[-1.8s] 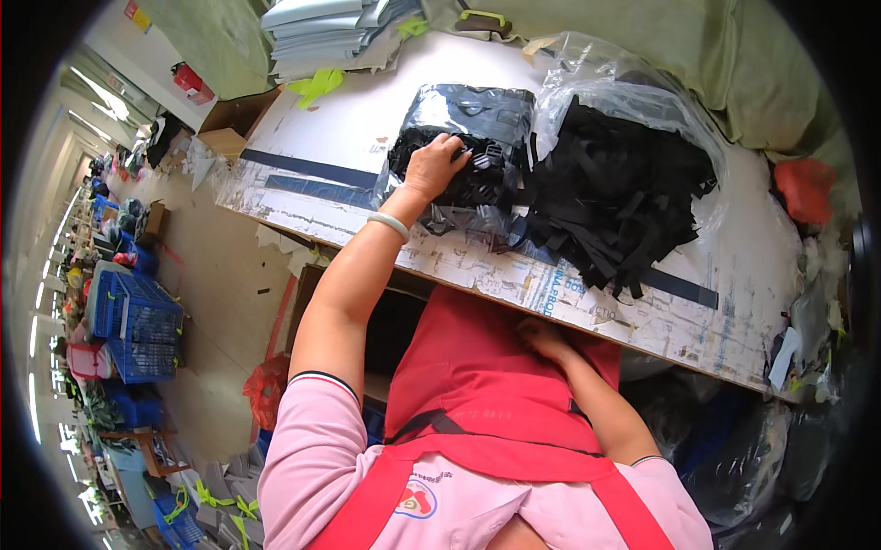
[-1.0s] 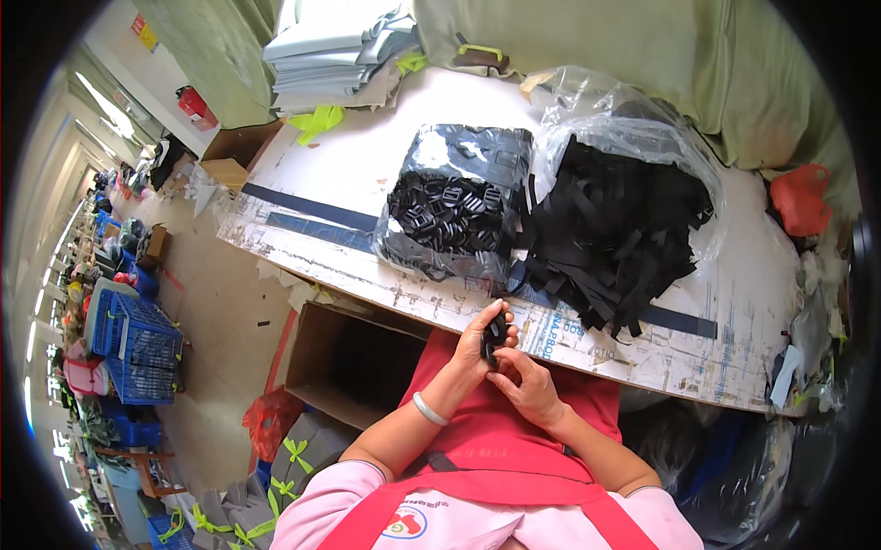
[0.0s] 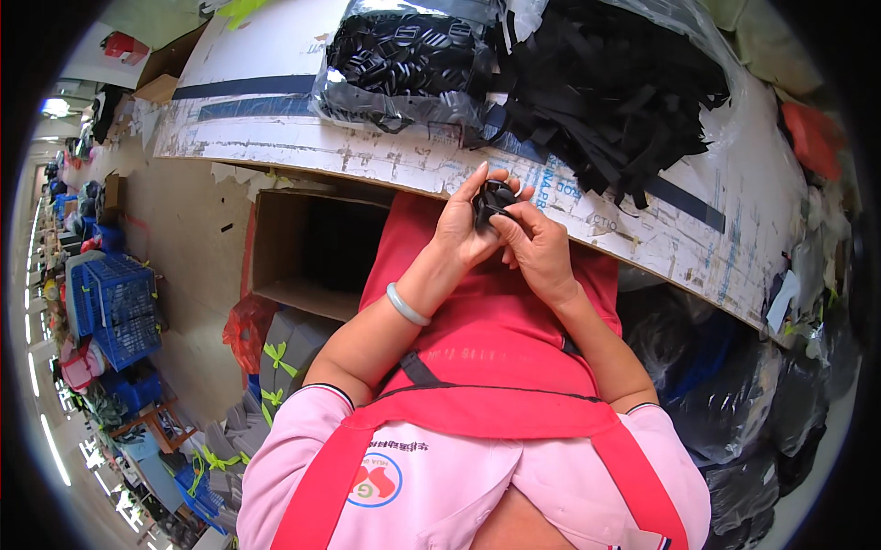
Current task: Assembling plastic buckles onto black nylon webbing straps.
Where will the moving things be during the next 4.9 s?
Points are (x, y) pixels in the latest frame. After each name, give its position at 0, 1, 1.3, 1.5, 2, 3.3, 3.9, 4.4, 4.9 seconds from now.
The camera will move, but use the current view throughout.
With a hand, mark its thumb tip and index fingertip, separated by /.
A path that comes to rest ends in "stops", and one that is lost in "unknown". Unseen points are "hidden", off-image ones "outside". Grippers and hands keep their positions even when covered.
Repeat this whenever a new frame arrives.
handful of black plastic buckles: (491, 203) (460, 203) (470, 195) (469, 196) (472, 213) (483, 230) (477, 238) (468, 235) (465, 230)
black plastic buckle: hidden (498, 201) (507, 195) (508, 194) (508, 205) (508, 218) (512, 221) (501, 215) (508, 220)
black nylon strap: hidden (612, 174) (625, 163) (577, 202) (514, 232) (523, 260) (510, 212) (521, 222) (503, 226)
left hand: (479, 166)/(500, 175) (492, 206)/(492, 207) (500, 197)/(499, 196) (501, 198)/(499, 198) (506, 213)/(510, 212) (497, 228)/(497, 215) (499, 230)/(500, 218) (492, 209)/(498, 211) (494, 223)/(495, 215)
right hand: (498, 220)/(497, 219) (609, 187)/(612, 163) (637, 168)/(646, 163) (588, 195)/(584, 183) (522, 221)/(514, 218) (525, 220)/(522, 230) (525, 209)/(519, 202) (531, 231)/(531, 223) (514, 231)/(516, 240)

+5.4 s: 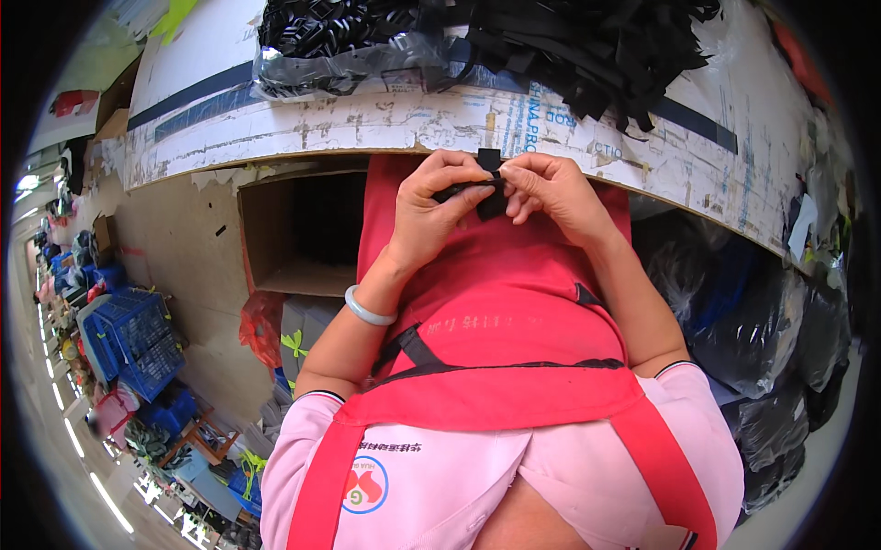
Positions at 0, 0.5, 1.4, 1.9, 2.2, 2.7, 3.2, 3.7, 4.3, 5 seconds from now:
handful of black plastic buckles: (447, 192) (451, 212) (447, 227) (450, 243) (451, 240) (448, 233) (454, 257) (434, 220) (443, 203) (447, 209)
black plastic buckle: (496, 180) (495, 204) (495, 214) (482, 194) hidden hidden hidden hidden hidden hidden
black nylon strap: (490, 186) (495, 215) (494, 211) (488, 161) hidden hidden hidden hidden hidden hidden
black plastic buckle: hidden hidden hidden hidden hidden (465, 194) (481, 224) (450, 180) (466, 161) (479, 179)
black nylon strap: hidden hidden hidden hidden hidden hidden hidden hidden (491, 204) (476, 185)
left hand: (485, 195)/(485, 181) (491, 218)/(491, 199) (485, 222)/(488, 209) (455, 204)/(464, 199) (456, 196)/(472, 196) (432, 176)/(479, 186) (473, 220)/(482, 244) (432, 171)/(452, 188) (463, 181)/(470, 167) (458, 185)/(464, 165)
right hand: (509, 170)/(500, 177) (507, 179)/(500, 186) (499, 178)/(502, 182) (504, 129)/(508, 130) (420, 199)/(408, 176) (480, 201)/(477, 195) (490, 209)/(477, 203) (483, 122)/(477, 108) (492, 169)/(487, 181) (489, 162)/(479, 160)

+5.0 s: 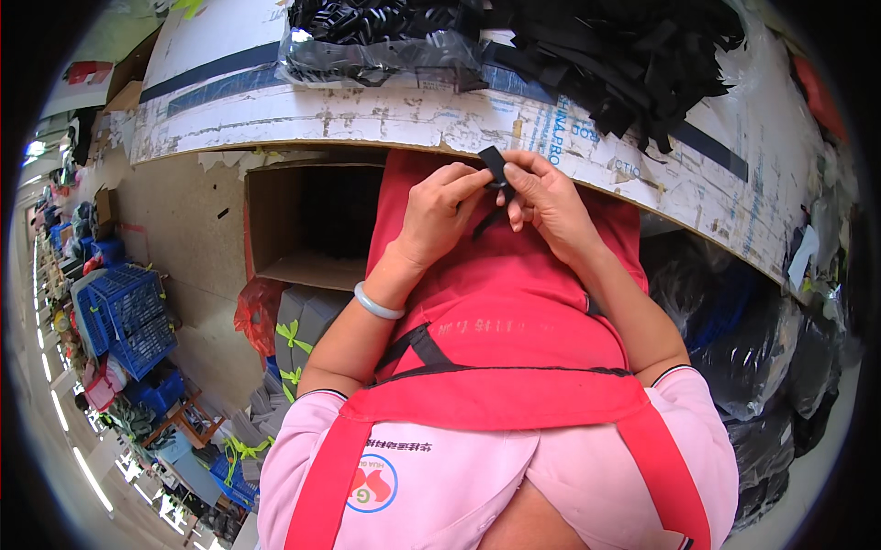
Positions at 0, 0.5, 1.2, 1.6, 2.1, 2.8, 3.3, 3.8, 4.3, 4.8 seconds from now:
handful of black plastic buckles: (466, 211) (469, 215) (457, 202) (460, 223) (456, 226) (469, 232) (456, 207) (473, 229) (457, 199) (451, 209)
black plastic buckle: (501, 184) (496, 180) (504, 186) (512, 210) (506, 223) hidden hidden hidden hidden hidden
black nylon strap: (497, 190) (517, 180) (504, 201) (506, 221) (514, 196) hidden hidden hidden hidden hidden
black plastic buckle: hidden hidden hidden hidden hidden hidden (493, 203) (498, 192) (491, 171) (465, 155)
black nylon strap: hidden hidden hidden hidden hidden hidden hidden hidden (550, 222) (551, 188)
black nylon strap: hidden hidden hidden hidden hidden hidden hidden hidden (543, 135) (516, 122)
left hand: (479, 189)/(486, 169) (484, 173)/(495, 179) (493, 198)/(494, 187) (499, 220)/(504, 206) (495, 229)/(500, 216) (463, 186)/(470, 159) (487, 205)/(494, 190) (490, 196)/(497, 196) (487, 183)/(493, 182) (459, 159)/(471, 167)
right hand: (513, 169)/(503, 166) (522, 192)/(525, 184) (517, 193)/(515, 203) (519, 196)/(510, 198) (529, 178)/(533, 170) (475, 211)/(473, 215) (504, 197)/(492, 202) (601, 108)/(597, 99) (524, 177)/(517, 183) (536, 142)/(534, 146)

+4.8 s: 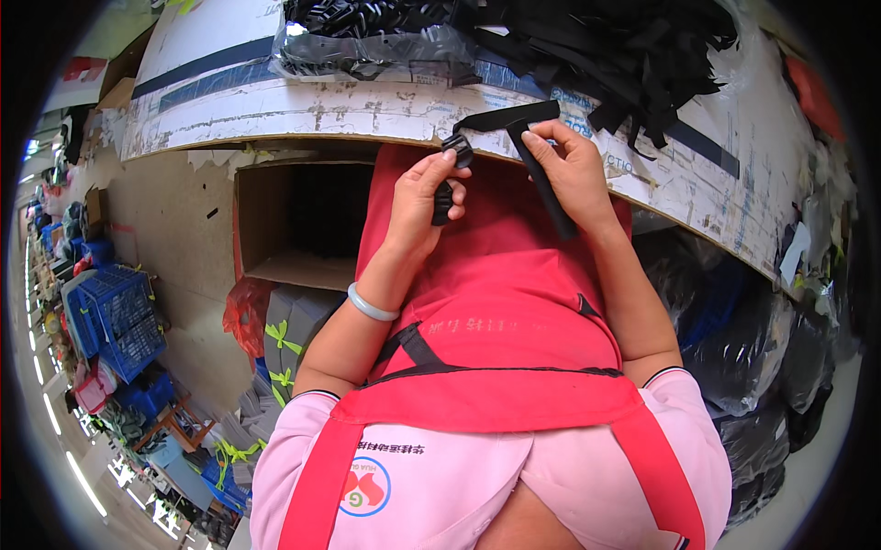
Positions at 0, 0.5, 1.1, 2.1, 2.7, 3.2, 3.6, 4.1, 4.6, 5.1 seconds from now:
handful of black plastic buckles: (442, 203) (447, 193) hidden (449, 194) (447, 204) (452, 225) (442, 237) (459, 237) (444, 250) (447, 232)
black plastic buckle: (457, 150) (481, 166) (487, 173) (492, 179) (493, 181) (503, 208) (467, 176) hidden hidden hidden
black nylon strap: (542, 183) (530, 222) (531, 221) (497, 208) (487, 182) (497, 215) (478, 143) hidden hidden hidden
black plastic buckle: hidden hidden hidden hidden hidden hidden hidden hidden (476, 226) (478, 200)
left hand: (451, 153)/(462, 162) (477, 181)/(478, 177) (478, 192)/(477, 179) (481, 182)/(485, 176) (483, 196)/(489, 181) (489, 221)/(499, 207) (456, 206)/(465, 198) (443, 180)/(476, 177) (468, 213)/(469, 230) (474, 196)/(478, 200)
right hand: (528, 137)/(526, 141) (498, 172)/(499, 189) (502, 160)/(492, 149) (504, 196)/(508, 203) (509, 179)/(505, 166) (509, 184)/(505, 182) (499, 124)/(501, 112) (467, 219)/(459, 208) (495, 206)/(490, 195) (546, 125)/(553, 118)

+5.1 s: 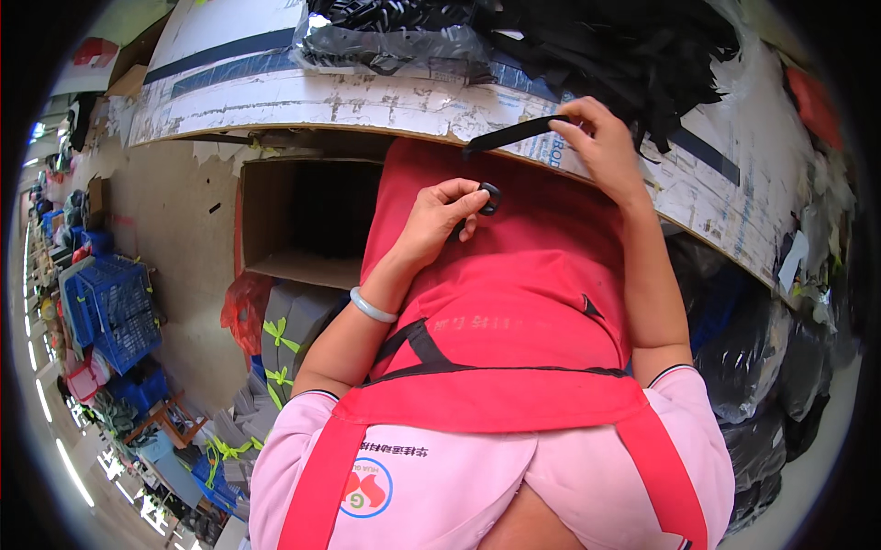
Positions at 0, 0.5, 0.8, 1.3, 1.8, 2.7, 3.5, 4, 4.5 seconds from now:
handful of black plastic buckles: (456, 228) (460, 222) (454, 231) (453, 229) (458, 225) (461, 197) (459, 202) stops
black nylon strap: (518, 132) (525, 221) (517, 220) (515, 229) (498, 224) (498, 193) (492, 192) (488, 195) (487, 198)
black plastic buckle: (487, 198) (489, 183) (485, 189) (483, 194) (490, 195) (489, 176) (491, 176) (488, 182) (487, 183)
left hand: (483, 193)/(487, 198) (480, 180)/(491, 178) (473, 185)/(489, 187) (473, 186)/(482, 192) (483, 186)/(491, 186) (485, 181)/(488, 173) (483, 188)/(484, 173) (479, 190)/(482, 181) (473, 189)/(476, 181)
right hand: (555, 127)/(562, 121) (517, 187)/(503, 185) (505, 184)/(497, 192) (501, 188)/(500, 207) (502, 179)/(494, 173) (504, 188)/(504, 197) (503, 184)/(501, 163) (500, 182)/(500, 163) (496, 191)/(497, 177)

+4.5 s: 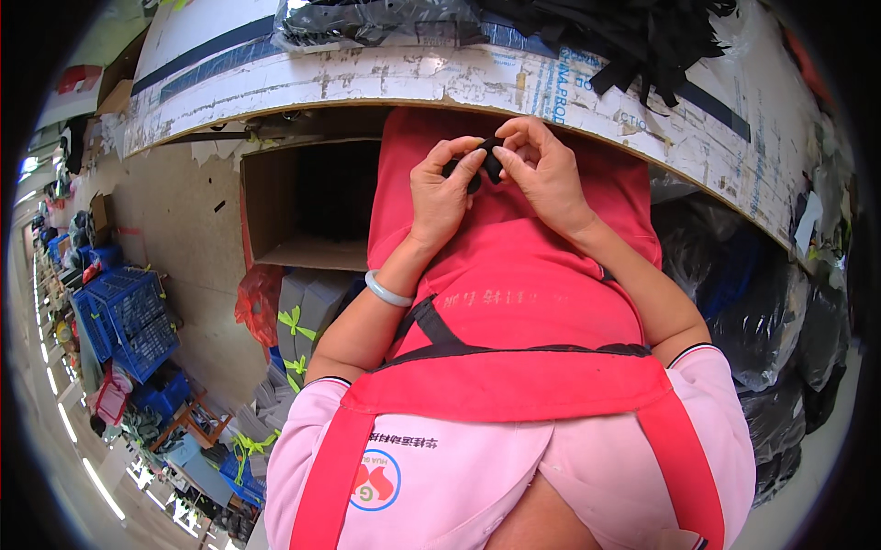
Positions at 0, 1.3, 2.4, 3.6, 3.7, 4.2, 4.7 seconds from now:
handful of black plastic buckles: (463, 173) (460, 170) (464, 164) (451, 175) (453, 180) (453, 187) (457, 195)
black nylon strap: (491, 161) (490, 191) (497, 175) (489, 183) (493, 191) (496, 198) (492, 181)
black plastic buckle: (490, 146) (501, 174) (503, 157) (496, 164) (499, 173) stops
left hand: (477, 153)/(479, 144) (490, 173)/(495, 167) (493, 158)/(497, 148) (487, 172)/(493, 157) (492, 178)/(500, 164) (496, 188)/(504, 174) (487, 185)/(492, 167)
right hand: (500, 153)/(500, 138) (513, 163)/(509, 178) (509, 172)/(517, 191) (513, 162)/(498, 168) (519, 159)/(504, 169) (519, 169)/(513, 183) (513, 177)/(507, 178)

